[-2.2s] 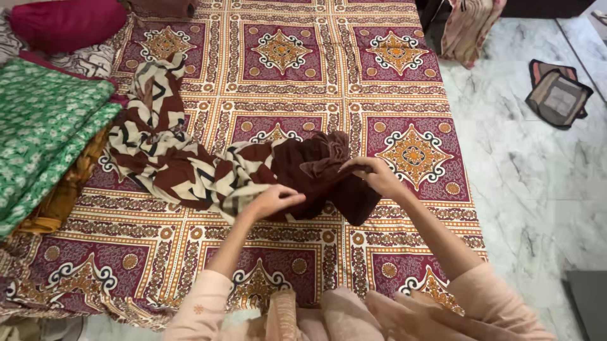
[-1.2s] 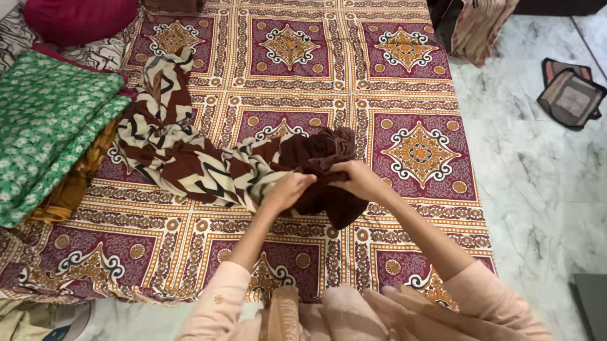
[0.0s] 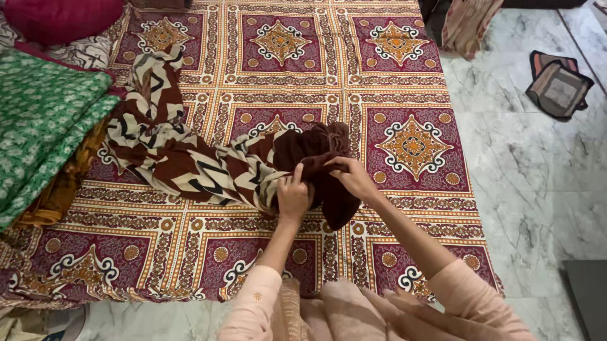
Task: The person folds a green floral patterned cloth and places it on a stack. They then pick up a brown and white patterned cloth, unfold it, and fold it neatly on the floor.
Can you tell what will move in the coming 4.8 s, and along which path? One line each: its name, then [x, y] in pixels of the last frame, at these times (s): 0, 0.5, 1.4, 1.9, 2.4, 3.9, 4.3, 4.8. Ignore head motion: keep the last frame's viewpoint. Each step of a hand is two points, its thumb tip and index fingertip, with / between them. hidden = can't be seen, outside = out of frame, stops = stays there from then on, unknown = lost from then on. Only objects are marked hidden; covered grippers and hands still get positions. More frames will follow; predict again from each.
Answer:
left hand: [310, 183]/[304, 184] [298, 171]/[295, 169] [292, 185]/[289, 177] [311, 185]/[314, 179] [308, 187]/[315, 183] [310, 175]/[308, 169] [310, 178]/[312, 178] [311, 183]/[312, 174]
right hand: [331, 172]/[325, 165] [340, 166]/[334, 158] [345, 162]/[339, 158] [328, 187]/[324, 161] [333, 185]/[330, 176] [330, 188]/[333, 169] [325, 183]/[326, 176] [327, 184]/[325, 174]

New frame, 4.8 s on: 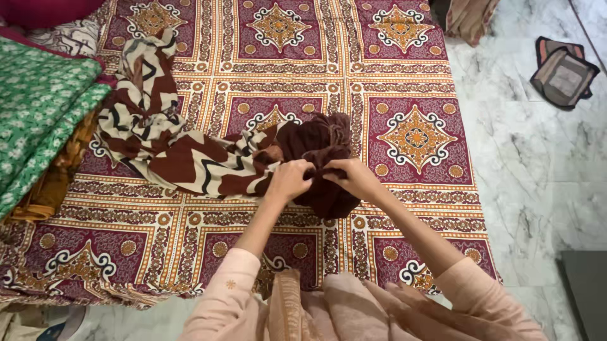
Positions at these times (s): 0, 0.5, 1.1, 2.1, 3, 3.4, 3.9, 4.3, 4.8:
left hand: [311, 178]/[311, 168] [266, 157]/[268, 152] [274, 172]/[273, 160] [284, 181]/[290, 172] [285, 173]/[280, 175] [283, 170]/[277, 162] [286, 170]/[273, 170] [277, 163]/[265, 167] [277, 165]/[270, 160]
right hand: [327, 179]/[325, 169] [336, 167]/[334, 161] [345, 159]/[342, 154] [350, 154]/[346, 149] [345, 155]/[342, 150] [346, 154]/[342, 148] [347, 153]/[344, 148] [339, 157]/[337, 150] [333, 159]/[330, 150]

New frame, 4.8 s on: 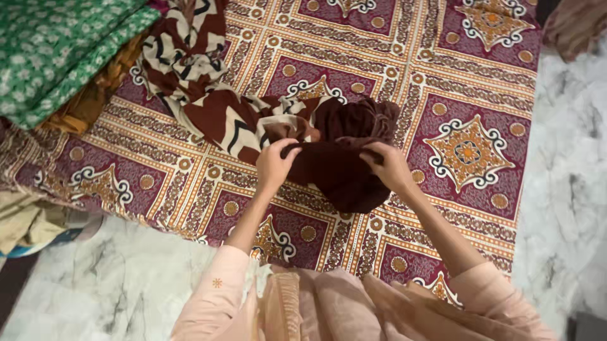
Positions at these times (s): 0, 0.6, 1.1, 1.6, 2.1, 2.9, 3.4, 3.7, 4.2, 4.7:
brown and white patterned cloth: [258, 128] [235, 122] [215, 115] [188, 109] [176, 102] [163, 95] [168, 103] [172, 100] [179, 92] [186, 100]
left hand: [300, 148]/[295, 140] [284, 152]/[281, 142] [239, 139]/[251, 151] [177, 94]/[183, 92] [154, 96]/[157, 93] [152, 91]/[157, 80] [172, 124]/[182, 114] [170, 105]/[176, 112] [177, 80]/[178, 74] [192, 80]/[210, 97]
right hand: [361, 158]/[362, 146] [283, 159]/[285, 140] [223, 132]/[227, 121] [201, 102]/[206, 91] [210, 68]/[218, 65] [209, 75]/[216, 78] [165, 70]/[175, 73] [187, 61]/[199, 61] [212, 87]/[224, 71] [203, 79]/[206, 75]

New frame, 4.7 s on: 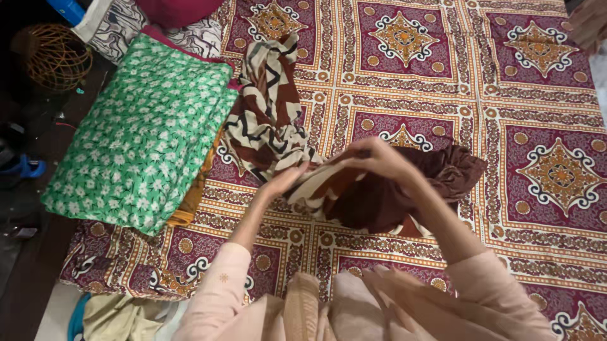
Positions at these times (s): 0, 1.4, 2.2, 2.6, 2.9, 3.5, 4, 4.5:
brown and white patterned cloth: [311, 185] [303, 187] [302, 156] [309, 177] [309, 176] [310, 177] [308, 180] [304, 178]
left hand: [307, 162]/[319, 173] [320, 176]/[321, 171] [261, 131]/[254, 120] [292, 187]/[285, 175] [287, 166]/[279, 152] [287, 180]/[293, 165] [285, 178]/[283, 177] [271, 166]/[269, 165]
right hand: [345, 165]/[341, 159] [319, 188]/[320, 173] [354, 136]/[352, 137] [362, 153]/[358, 145] [373, 155]/[370, 151] [370, 155]/[365, 147] [362, 156]/[351, 148] [352, 167]/[347, 152]

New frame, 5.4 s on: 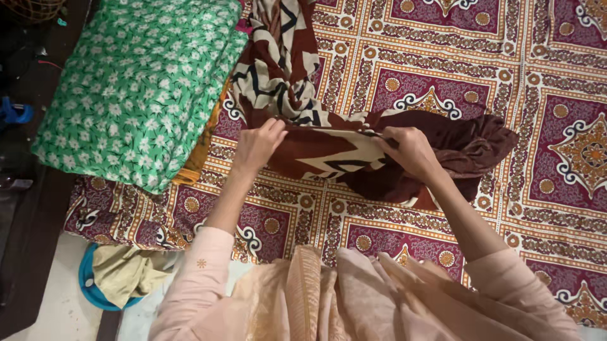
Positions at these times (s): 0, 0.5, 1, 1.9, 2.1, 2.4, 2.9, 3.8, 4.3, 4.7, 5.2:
brown and white patterned cloth: [318, 149] [323, 141] [329, 151] [333, 148] [330, 148] [328, 148] [330, 155] [337, 156] stops
left hand: [286, 132]/[280, 130] [319, 145]/[316, 143] [329, 142]/[334, 143] [324, 142]/[324, 134] [314, 152]/[316, 148] [310, 153]/[311, 146] [324, 143]/[324, 134] [332, 161]/[339, 146] [354, 149]/[354, 145] [359, 136]/[356, 139] [348, 139]/[338, 143]
right hand: [376, 142]/[387, 141] [345, 164]/[345, 121] [358, 147]/[355, 141] [372, 136]/[371, 131] [381, 133]/[379, 127] [387, 133]/[385, 128] [386, 157]/[390, 145] [374, 150]/[372, 141] [377, 144]/[375, 140] [377, 146]/[374, 144] [383, 144]/[379, 140]

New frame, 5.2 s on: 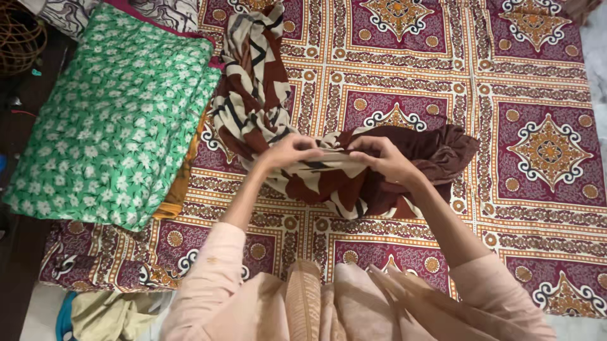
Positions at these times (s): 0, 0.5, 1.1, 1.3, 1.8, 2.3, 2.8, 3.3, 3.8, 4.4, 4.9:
brown and white patterned cloth: [316, 172] [315, 171] [315, 170] [315, 170] [315, 167] [317, 177] [331, 168] [330, 168] [329, 170] [326, 173] [328, 175]
left hand: [320, 156]/[312, 160] [305, 164]/[296, 165] [307, 159]/[300, 150] [311, 161]/[301, 156] [301, 141]/[290, 141] [341, 164]/[339, 156] [326, 172]/[322, 189] [309, 149]/[312, 141] [316, 160]/[312, 150] [313, 145]/[313, 146] [316, 169]/[319, 165]
right hand: [351, 157]/[348, 155] [349, 163]/[347, 160] [349, 164]/[348, 159] [353, 160]/[351, 155] [349, 158]/[348, 151] [337, 174]/[340, 156] [385, 151]/[379, 143] [387, 150]/[388, 140] [383, 142]/[393, 142] [370, 159]/[377, 155] [361, 161]/[362, 154]

